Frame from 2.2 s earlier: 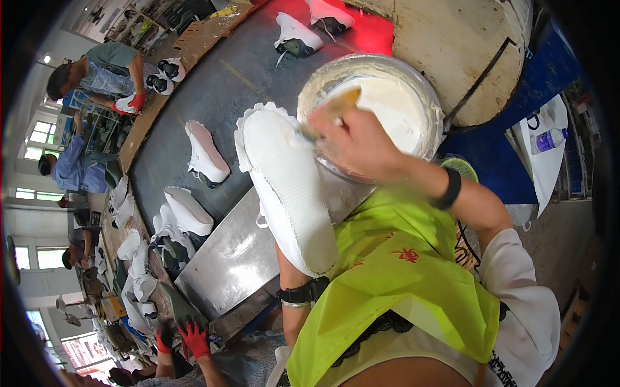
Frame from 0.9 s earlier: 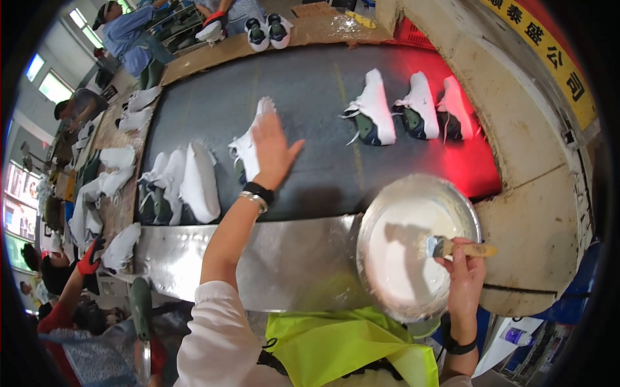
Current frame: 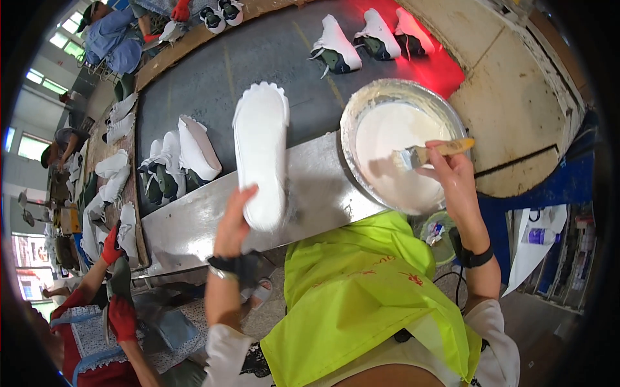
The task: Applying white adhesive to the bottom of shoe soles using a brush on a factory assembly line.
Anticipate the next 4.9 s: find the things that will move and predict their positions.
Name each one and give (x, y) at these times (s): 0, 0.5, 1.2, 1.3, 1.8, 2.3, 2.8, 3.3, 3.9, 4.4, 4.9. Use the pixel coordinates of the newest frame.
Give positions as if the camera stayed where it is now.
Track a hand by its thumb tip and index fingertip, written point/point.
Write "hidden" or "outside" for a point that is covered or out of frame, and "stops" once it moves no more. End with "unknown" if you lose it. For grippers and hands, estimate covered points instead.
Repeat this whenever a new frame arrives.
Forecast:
wooden-handled glue brush: (433, 152) (414, 154) (411, 150) (421, 151) (400, 129) (411, 133) (350, 148) (370, 149) (367, 126) (374, 157) (343, 161)
white sneaker on green last: (261, 155) (270, 192) (272, 196) (279, 188) (278, 171) (311, 181) (320, 203) (305, 204) (297, 203) (298, 197) (302, 193)
left hand: (255, 187)/(263, 179) (285, 224)/(248, 206) (289, 168)/(283, 144) (297, 205)/(288, 172) (279, 211)/(244, 186) (303, 220)/(294, 201) (321, 236)/(312, 215) (302, 239)/(304, 220) (281, 243)/(297, 229) (278, 236)/(294, 220) (302, 232)/(285, 203)
right hand: (434, 149)/(427, 145) (416, 148)/(408, 144) (410, 144)/(402, 141) (419, 148)/(411, 143) (395, 136)/(400, 133) (408, 133)/(407, 130) (341, 154)/(338, 153) (363, 152)/(360, 151) (359, 134)/(350, 128) (368, 157)/(361, 149) (333, 168)/(329, 160)

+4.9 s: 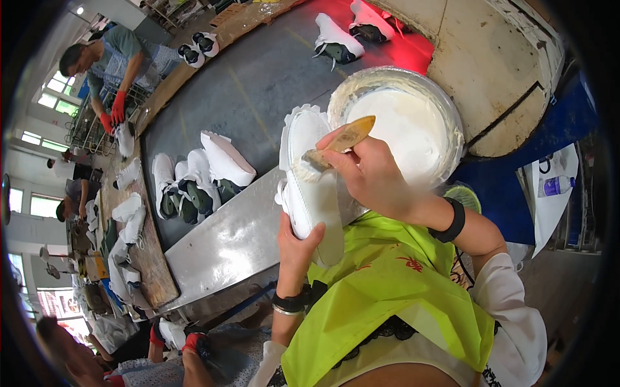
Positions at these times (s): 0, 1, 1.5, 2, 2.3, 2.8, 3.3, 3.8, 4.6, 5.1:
wooden-handled glue brush: (336, 145) (330, 147) (333, 156) (348, 158) (343, 102) (399, 92) (414, 91) (416, 109) (381, 119) (343, 122)
white sneaker on green last: (310, 186) (290, 191) (305, 192) (303, 187) (302, 168) (288, 49) (313, 42) stops
white sneaker on green last: (227, 162) (227, 162) (227, 162) (227, 162) (227, 162) (227, 162) (227, 162) (240, 134) (314, 205) (325, 204)
left hand: (320, 225)/(300, 204) (314, 227)/(263, 207) (313, 227)/(292, 205) (307, 227)/(299, 207) (302, 212)/(296, 195) (291, 53)/(289, 64) (306, 81)/(270, 76) (261, 147)/(259, 140) (317, 241)/(332, 233) (337, 238)/(339, 225)
right hand: (328, 153)/(325, 149) (325, 161)/(325, 155) (324, 160)/(321, 157) (342, 165)/(341, 158) (335, 109)/(332, 112) (390, 98)/(386, 93) (410, 94)/(405, 93) (411, 111)/(405, 106) (382, 127)/(387, 124) (340, 123)/(339, 124)

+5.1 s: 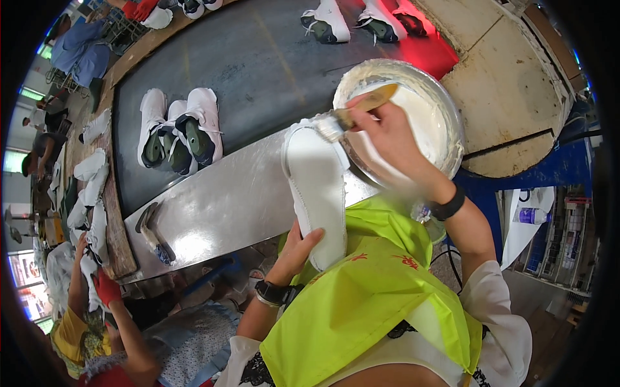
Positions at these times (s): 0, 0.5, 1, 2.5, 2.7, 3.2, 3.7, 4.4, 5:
wooden-handled glue brush: (356, 108) (358, 101) (366, 127) (394, 141) (368, 102) (343, 143) (365, 186) (428, 116) (422, 116)
white sneaker on green last: (316, 193) (328, 190) (320, 194) (317, 172) (324, 178) (309, 184) (306, 185) (297, 23) (309, 14)
white sneaker on green last: (201, 126) (201, 126) (201, 126) (201, 126) (201, 126) (201, 126) (201, 126) (201, 126) (221, 101)
left hand: (320, 230)/(319, 215) (331, 232)/(317, 208) (324, 232)/(315, 210) (317, 213)/(309, 196) (319, 216)/(310, 201) (317, 220)/(291, 194) (307, 223)/(295, 203) (316, 36)/(283, 42) (238, 110)/(212, 125)
right hand: (354, 108)/(350, 109) (351, 102)/(353, 106) (357, 135)/(358, 132) (385, 142)/(384, 136) (364, 107)/(362, 101) (335, 148)/(333, 143) (350, 185)/(349, 176) (424, 117)/(422, 110) (420, 115)/(413, 110)

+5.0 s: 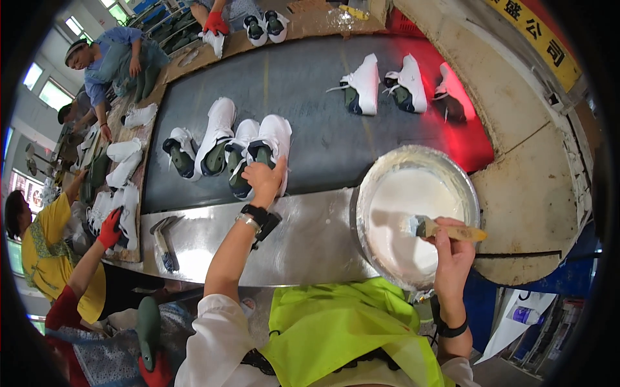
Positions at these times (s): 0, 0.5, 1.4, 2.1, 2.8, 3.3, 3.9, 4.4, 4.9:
wooden-handled glue brush: (444, 230) (445, 225) (412, 207) (406, 188) (388, 228) (371, 224) (363, 263) (358, 261) (384, 245)
white sneaker on green last: (271, 150) (283, 110) (292, 252) (327, 254) (321, 259) (316, 270) (310, 270) (281, 268) (258, 245)
left hand: (284, 161)/(257, 166) (293, 110)/(269, 112) (268, 261)/(298, 263) (295, 242)/(328, 248) (288, 247)/(315, 247) (283, 251)/(308, 249) (277, 245)/(308, 243) (260, 260)/(286, 255) (245, 255)/(270, 250)
right hand: (442, 229)/(438, 222) (446, 224)/(443, 218) (409, 217)/(412, 217) (398, 192)/(393, 189) (381, 227)/(379, 220) (363, 235)/(368, 234) (351, 264)/(349, 252) (354, 257)/(353, 244) (383, 248)/(373, 233)

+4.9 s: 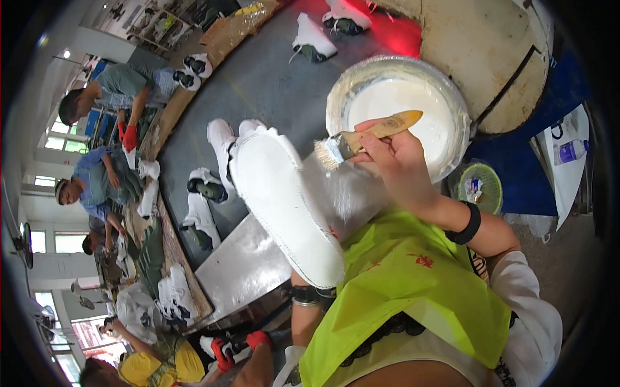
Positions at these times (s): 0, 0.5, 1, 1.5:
wooden-handled glue brush: (368, 136) (410, 105) (400, 111) (411, 118)
white sneaker on green last: (286, 205) (279, 77) (272, 74) (272, 74)
white sneaker on green last: (249, 129) (249, 129) (245, 152) (241, 122)
left hand: (290, 233)/(307, 217) (276, 84)/(280, 92) (271, 148)/(252, 155) (256, 123)/(243, 135)
right hand: (366, 137)/(356, 136) (409, 103)/(405, 102) (401, 107)/(394, 104) (411, 112)/(404, 111)

